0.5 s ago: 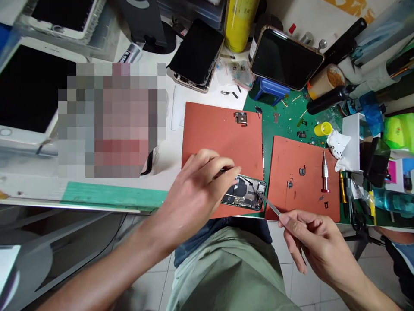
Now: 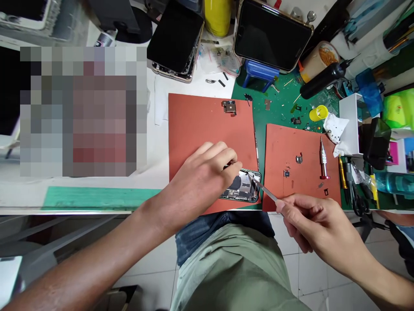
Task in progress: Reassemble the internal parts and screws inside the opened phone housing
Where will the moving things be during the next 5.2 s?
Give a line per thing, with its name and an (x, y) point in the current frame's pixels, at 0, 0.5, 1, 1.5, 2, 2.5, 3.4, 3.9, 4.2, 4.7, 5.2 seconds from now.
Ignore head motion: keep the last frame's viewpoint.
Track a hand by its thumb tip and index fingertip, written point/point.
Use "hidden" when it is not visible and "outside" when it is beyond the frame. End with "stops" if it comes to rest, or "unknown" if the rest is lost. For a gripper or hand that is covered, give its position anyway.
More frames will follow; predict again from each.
metal tweezers: (277, 200) (282, 189) (281, 188) (293, 194) (297, 202) (297, 182) (282, 175) (290, 180) (293, 188) (338, 176) (344, 162)
left hand: (230, 169)/(239, 172) (229, 166)/(234, 177) (244, 168)/(239, 180) (237, 166)/(235, 178) (242, 169)/(236, 180) (216, 170)/(225, 169) (208, 167)/(221, 174) (216, 168)/(228, 171) (222, 167)/(224, 176) (207, 168)/(237, 168) (196, 216)/(206, 186)
right hand: (278, 203)/(293, 233) (285, 190)/(294, 211) (286, 188)/(293, 211) (307, 198)/(318, 228) (312, 208)/(306, 224) (297, 192)/(290, 187) (264, 174)/(265, 181) (279, 185)/(275, 183) (291, 200)/(284, 198) (343, 188)/(330, 188) (325, 181)/(321, 174)

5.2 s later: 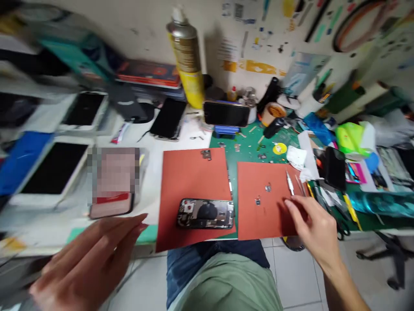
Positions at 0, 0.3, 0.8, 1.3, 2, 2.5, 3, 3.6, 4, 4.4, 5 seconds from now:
opened phone housing: (205, 213) (200, 218) (190, 227) (196, 233) (202, 247) (199, 250) (196, 257) (194, 257) (194, 258) (197, 255) (197, 256)
metal tweezers: (303, 188) (298, 197) stops
left hand: (170, 247)/(181, 222) (139, 268)/(156, 266) (167, 240)/(179, 225) (189, 218)/(199, 207) (201, 226)/(213, 224) (200, 231)/(210, 240) (199, 240)/(208, 251) (196, 240)/(205, 253) (197, 237)/(206, 248) (198, 233)/(206, 245) (200, 234)/(211, 238)
right hand: (285, 207)/(285, 200) (216, 238)/(215, 203) (214, 233)/(208, 209) (214, 233)/(221, 211) (200, 223)/(207, 213) (201, 229)/(208, 217) (203, 235)/(209, 223) (202, 236)/(208, 223) (203, 237)/(208, 223) (204, 233)/(209, 221) (202, 232)/(209, 221)

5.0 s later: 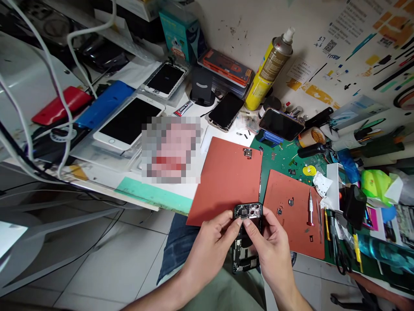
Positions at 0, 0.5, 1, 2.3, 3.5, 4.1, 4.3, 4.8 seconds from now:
opened phone housing: (246, 237) (245, 238) (249, 242) (251, 244) stops
left hand: (244, 219)/(245, 227) (242, 218)/(241, 229) (246, 212)/(247, 219) (252, 219)/(253, 225) (252, 216)/(251, 224) (254, 214)/(251, 222) (255, 215)/(253, 222) (254, 218)/(250, 225)

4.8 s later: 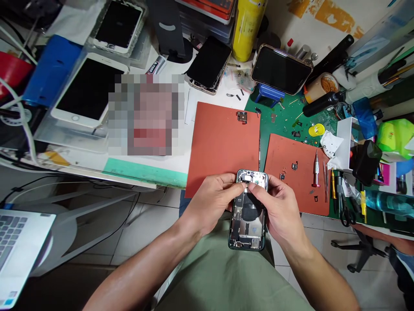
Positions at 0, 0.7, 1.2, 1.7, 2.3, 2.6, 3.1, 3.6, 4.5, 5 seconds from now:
left hand: (251, 184)/(248, 191) (254, 178)/(256, 186) (255, 179)/(257, 187) (255, 180)/(256, 188) (256, 180)/(256, 188) (257, 180)/(258, 187) (256, 183)/(258, 185) (252, 181)/(250, 187) (256, 178)/(253, 185) (263, 180)/(260, 184)
right hand: (250, 182)/(249, 178) (252, 179)/(248, 175) (251, 179)/(249, 176) (251, 180)/(250, 176) (253, 181)/(252, 175) (254, 180)/(253, 176) (255, 181)/(254, 175) (254, 180)/(252, 176) (256, 178)/(253, 175) (262, 181)/(258, 177)

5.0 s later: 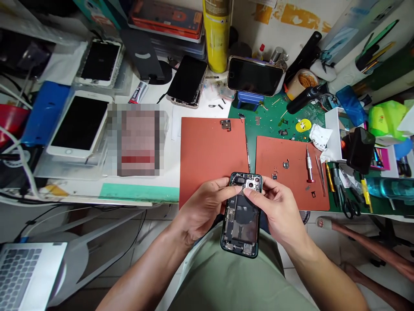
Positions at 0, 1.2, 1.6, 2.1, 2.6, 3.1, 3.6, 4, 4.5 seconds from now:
left hand: (248, 186)/(249, 188) (249, 187)/(246, 194) (250, 187)/(246, 195) (253, 189)/(251, 196) (251, 185)/(250, 192) (254, 186)/(252, 191) (255, 186)/(250, 197) (254, 185)/(248, 201) (257, 186)/(249, 200)
right hand: (245, 187)/(244, 183) (252, 190)/(246, 183) (251, 190)/(245, 183) (253, 190)/(247, 180) (251, 187)/(246, 179) (251, 190)/(246, 180) (252, 185)/(250, 178) stops

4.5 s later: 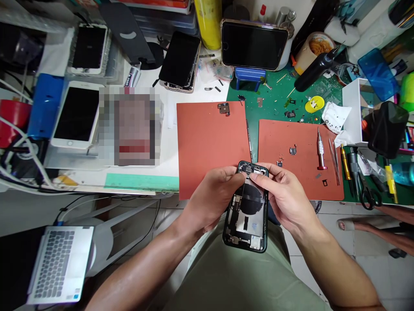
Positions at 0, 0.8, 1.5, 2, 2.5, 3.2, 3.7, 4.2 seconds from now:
opened phone housing: (247, 206) (247, 204) (248, 203) (250, 204) (251, 205) (254, 208) (252, 206) (256, 206)
left hand: (255, 173)/(248, 189) (259, 172)/(255, 184) (257, 174)/(253, 184) (259, 172)/(261, 180) (261, 175)/(257, 187) (268, 181)/(264, 192) (266, 181)/(264, 187) (268, 174)/(265, 186)
right hand: (250, 173)/(251, 169) (252, 172)/(252, 168) (252, 171)/(253, 166) (254, 170)/(253, 164) (263, 181)/(259, 176) (264, 178)/(256, 178) (266, 178)/(257, 179) (265, 180)/(278, 164)

